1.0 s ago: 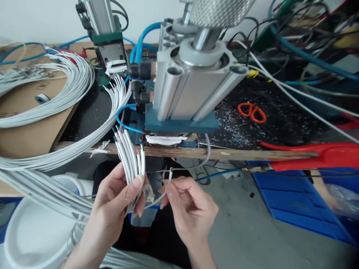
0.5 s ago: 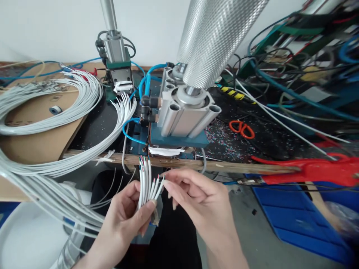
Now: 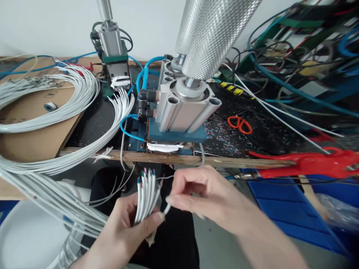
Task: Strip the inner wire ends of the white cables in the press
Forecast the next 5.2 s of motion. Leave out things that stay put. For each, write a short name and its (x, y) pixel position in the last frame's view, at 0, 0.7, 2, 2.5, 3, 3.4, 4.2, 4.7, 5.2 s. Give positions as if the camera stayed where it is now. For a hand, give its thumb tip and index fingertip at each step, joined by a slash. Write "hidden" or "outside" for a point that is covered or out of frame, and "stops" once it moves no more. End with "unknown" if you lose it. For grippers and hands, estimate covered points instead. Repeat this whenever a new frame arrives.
bundle of white cables: (146, 202) (138, 189) (100, 161) (106, 158) (110, 156) (115, 153) (134, 173) (141, 188) (137, 196)
single white cable: (167, 209) (160, 191) (165, 183) (165, 176) (164, 175) (164, 177) (158, 209) hidden hidden
left hand: (167, 211)/(154, 226) (158, 191)/(152, 208) (137, 173)/(132, 187) unknown
right hand: (166, 209)/(182, 214) (160, 182)/(167, 190) (168, 160)/(167, 171) (168, 152)/(168, 161) (168, 151)/(167, 160) (167, 156)/(167, 166) (159, 192)/(162, 210) (155, 182)/(159, 193) (152, 187)/(160, 199)

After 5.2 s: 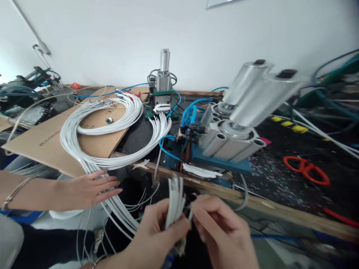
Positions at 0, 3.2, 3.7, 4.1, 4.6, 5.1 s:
bundle of white cables: (174, 208) hidden (165, 217) (161, 216) (161, 194) (165, 165)
single white cable: (191, 214) hidden hidden hidden (203, 222) (201, 201)

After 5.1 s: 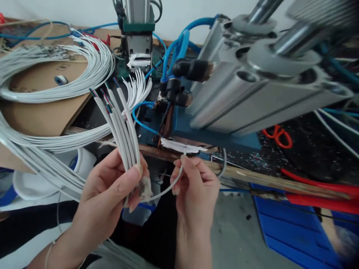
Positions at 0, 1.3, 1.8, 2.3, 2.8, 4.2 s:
bundle of white cables: (126, 146) (117, 163) hidden (132, 181) (117, 202) (11, 123)
coiled bundle of white cables: (67, 142) (67, 142) (67, 142) (67, 142) (67, 142) outside
single white cable: (176, 180) (162, 216) hidden hidden hidden hidden
left hand: (147, 166)/(146, 165) (127, 186)/(136, 186) unknown
right hand: (180, 155)/(179, 170) (165, 196)/(160, 208) (132, 183)/(127, 190) (123, 201)/(119, 198) unknown

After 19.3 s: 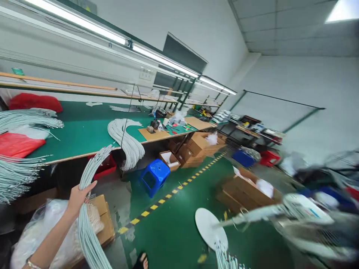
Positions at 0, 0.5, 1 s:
bundle of white cables: (87, 235) (135, 153) (152, 125)
coiled bundle of white cables: (87, 235) (135, 153) (152, 125)

